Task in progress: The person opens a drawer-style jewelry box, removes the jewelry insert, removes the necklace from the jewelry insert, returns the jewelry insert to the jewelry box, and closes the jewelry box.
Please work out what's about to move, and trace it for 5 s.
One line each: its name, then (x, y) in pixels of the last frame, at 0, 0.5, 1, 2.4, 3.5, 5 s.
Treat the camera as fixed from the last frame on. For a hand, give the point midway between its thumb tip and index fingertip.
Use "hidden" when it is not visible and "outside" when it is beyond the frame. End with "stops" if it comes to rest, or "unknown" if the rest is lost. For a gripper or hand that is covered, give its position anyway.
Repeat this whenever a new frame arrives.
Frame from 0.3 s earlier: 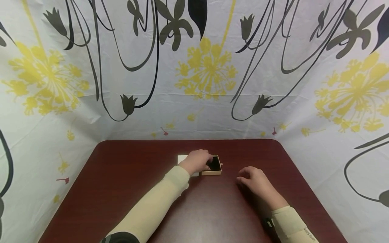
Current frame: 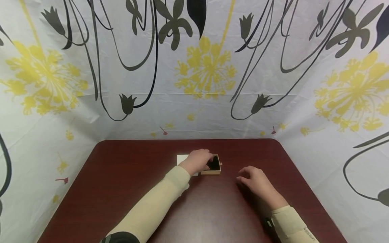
left hand: (214, 166) (214, 167) (214, 166) (195, 166) stops
right hand: (241, 176) (241, 177) (240, 177) (233, 171) (225, 163) (224, 164)

